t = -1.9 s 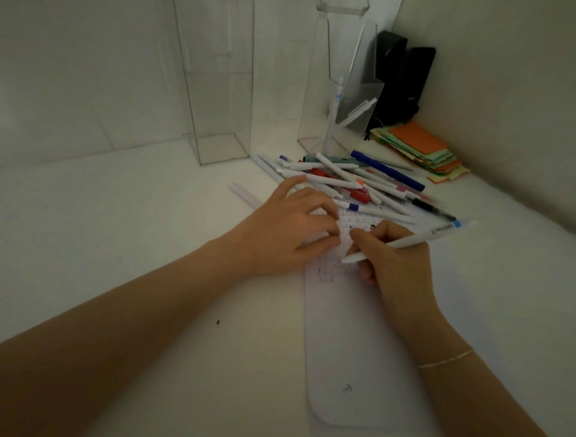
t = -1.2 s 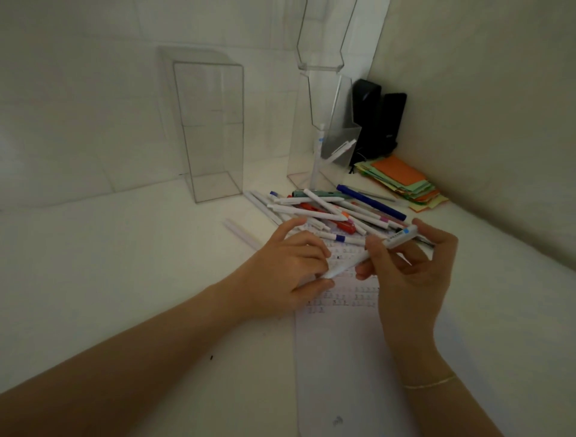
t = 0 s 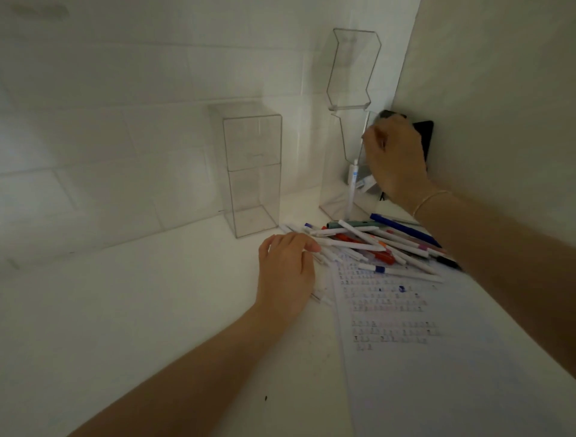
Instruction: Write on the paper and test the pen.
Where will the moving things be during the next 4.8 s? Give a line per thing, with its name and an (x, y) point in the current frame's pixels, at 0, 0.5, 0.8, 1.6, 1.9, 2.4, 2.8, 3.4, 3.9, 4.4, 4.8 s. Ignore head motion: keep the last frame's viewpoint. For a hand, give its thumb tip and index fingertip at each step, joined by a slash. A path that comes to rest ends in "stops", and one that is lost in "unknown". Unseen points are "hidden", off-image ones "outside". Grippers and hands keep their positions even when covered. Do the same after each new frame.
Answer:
white pen with light blue label: hidden (311, 248) (323, 216) (375, 227) (435, 263) (427, 299) (426, 298) (424, 302) (454, 297) (409, 256) (398, 255)
left hand: (301, 251)/(318, 251) (294, 256)/(306, 244) (307, 239)/(310, 222) (362, 272)/(359, 283) (357, 269)/(365, 263) (360, 299)/(352, 295) (360, 300)/(352, 298) (360, 299)/(356, 295) (362, 294)/(353, 296) (373, 285)/(370, 281) (367, 276)/(361, 275)
right hand: (369, 130)/(373, 150) (320, 250)/(318, 247) (327, 200)/(322, 205) (327, 228)/(344, 256) (393, 253)/(397, 254) (378, 305)/(389, 325) (378, 305)/(388, 323) (374, 306)/(384, 326) (384, 284)/(392, 303) (406, 233)/(435, 223) (400, 232)/(415, 221)

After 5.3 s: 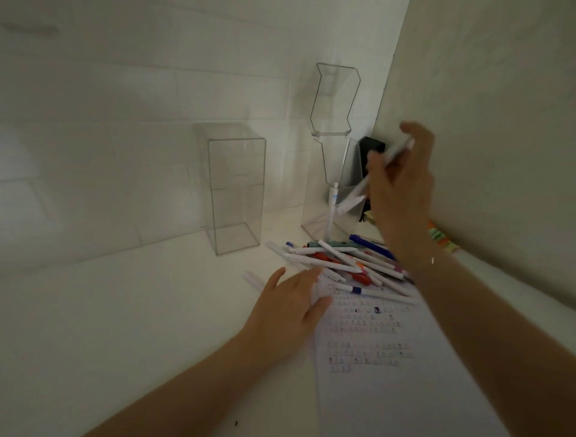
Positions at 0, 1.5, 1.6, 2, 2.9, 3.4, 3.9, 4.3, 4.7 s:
white pen with light blue label: (375, 174) (321, 206) stops
white pen with black label: (288, 256) (288, 256) (288, 256) (313, 253) (381, 292) (413, 309) (403, 321) stops
left hand: (333, 294)/(326, 266) (332, 311)/(324, 276) (333, 311)/(327, 275) (332, 310)/(322, 279) (332, 314)/(324, 282) stops
right hand: (374, 151)/(397, 128) (335, 284)/(331, 278) (324, 274)/(320, 267) (324, 246)/(329, 248) (383, 232)/(397, 255) (367, 295)/(367, 296) (359, 325)/(368, 343) (359, 321)/(370, 339) (358, 324)/(366, 342)

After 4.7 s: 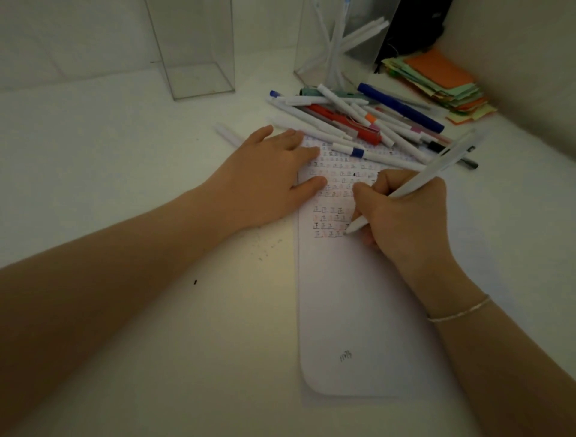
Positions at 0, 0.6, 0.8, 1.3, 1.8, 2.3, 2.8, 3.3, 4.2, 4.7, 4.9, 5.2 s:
white pen with black label: (414, 184) (448, 173) (452, 163) (413, 136) (426, 90) (357, 21) hidden hidden hidden hidden hidden hidden
white pen with orange label: (231, 137) (231, 137) (231, 137) (231, 137) (231, 137) (231, 137) (231, 137) (228, 126) (342, 62) (321, 88) (392, 93) (425, 117)
left hand: (324, 179)/(315, 144) (326, 178)/(318, 143) (331, 165)/(331, 149) (349, 173)/(347, 171) (340, 152)/(341, 145) (318, 157)/(317, 128) (316, 155)/(316, 128) (305, 161)/(306, 178) (316, 113)/(297, 143) (312, 106)/(311, 129) (306, 122)/(306, 120) (315, 159)/(319, 143)
right hand: (356, 186)/(363, 207) (371, 165)/(385, 187) (379, 141)/(393, 170) (378, 132)/(461, 86) (465, 51)/(514, 18) outside (332, 19)/(323, 41) (229, 129)/(236, 117) (370, 26)/outside (279, 61)/(311, 116) (398, 1)/(414, 23) (436, 6)/(465, 40)

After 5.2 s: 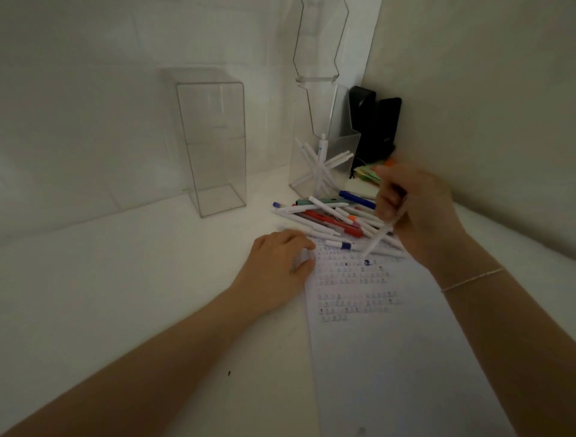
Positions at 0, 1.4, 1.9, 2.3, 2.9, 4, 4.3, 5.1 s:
white pen with orange label: (385, 230) (403, 274) (400, 275) (417, 272) (387, 249) (322, 164) stops
white pen with red label: (315, 234) (315, 234) (315, 234) (315, 234) (315, 234) (315, 234) (315, 234) (347, 211)
left hand: (313, 256)/(315, 243) (328, 273)/(314, 250) (328, 272)/(314, 249) (340, 269)/(335, 255) (348, 275)/(347, 269) (301, 248)/(294, 221) (301, 248)/(294, 220) (303, 249)/(288, 213)
right hand: (377, 166)/(397, 187) (360, 279)/(368, 295) (360, 280)/(364, 296) (361, 265)/(371, 283) (383, 242)/(420, 219) (332, 130)/(332, 148) (326, 192)/(327, 199) (324, 197)/(327, 212)

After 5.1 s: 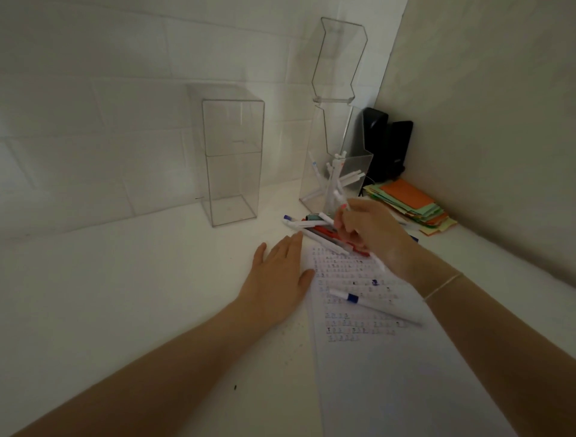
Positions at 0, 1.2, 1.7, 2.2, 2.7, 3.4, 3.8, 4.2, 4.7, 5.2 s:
white pen with red label: (359, 230) (423, 225) (441, 268) (418, 302) (421, 301) (418, 297) (403, 267) (364, 230) (399, 152) (339, 179)
white marker with blue band: (377, 308) (335, 260) (342, 266) (342, 266) (342, 266) (342, 266) (342, 266) (342, 266) (335, 260) (334, 259)
white marker cap: (338, 294) (300, 259) (300, 259) (300, 259) (300, 259) (300, 259) (300, 259) (301, 259) (301, 260) (306, 259)
left hand: (311, 264)/(299, 227) (303, 250)/(302, 244) (343, 309)/(348, 277) (340, 313)/(345, 282) (340, 314)/(345, 284) (341, 312)/(345, 282) (360, 301)/(365, 276) (335, 265)/(344, 262) (320, 256)/(320, 234) (308, 258)/(313, 243)
right hand: (337, 214)/(338, 229) (443, 188)/(419, 211) (387, 259)/(386, 264) (370, 299)/(377, 319) (372, 298)/(380, 319) (373, 299)/(386, 317) (352, 260)/(362, 272) (362, 223)/(396, 185) (421, 129)/(440, 119) (350, 144)/(346, 157)

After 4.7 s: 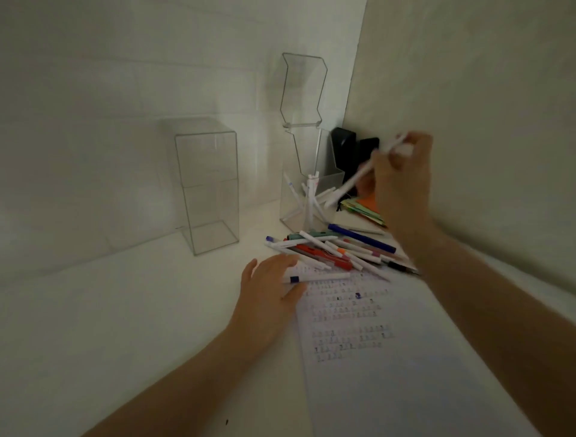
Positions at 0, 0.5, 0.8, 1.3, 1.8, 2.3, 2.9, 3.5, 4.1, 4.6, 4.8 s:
white pen with red label: (365, 169) (315, 197) (323, 200) stops
white marker with blue band: (317, 278) (316, 276) (316, 279) (325, 268) (344, 261) (375, 294) (407, 320) (401, 321) (398, 318) (396, 321) (391, 321)
white marker cap: (284, 280) (290, 279) (293, 278) (298, 277) (299, 277) (316, 306) (315, 304) (310, 308) (317, 310) (326, 318) (327, 319)
left hand: (303, 275)/(301, 253) (292, 278)/(296, 262) (287, 277)/(296, 269) (307, 274)/(307, 271) (310, 274)/(315, 273) (341, 302)/(333, 317) (322, 303)/(319, 306) (323, 307)/(323, 306) (329, 310)/(333, 301) (345, 328)/(339, 308) (344, 328)/(335, 316)
right hand: (381, 149)/(396, 139) (322, 165)/(319, 177) (333, 157)/(330, 155) (316, 273)/(326, 265) (300, 260)/(295, 274) (324, 284)/(325, 315) (364, 306)/(376, 329) (363, 317)/(373, 337) (364, 315)/(376, 334) (375, 295)/(371, 306) (370, 295)/(366, 311)

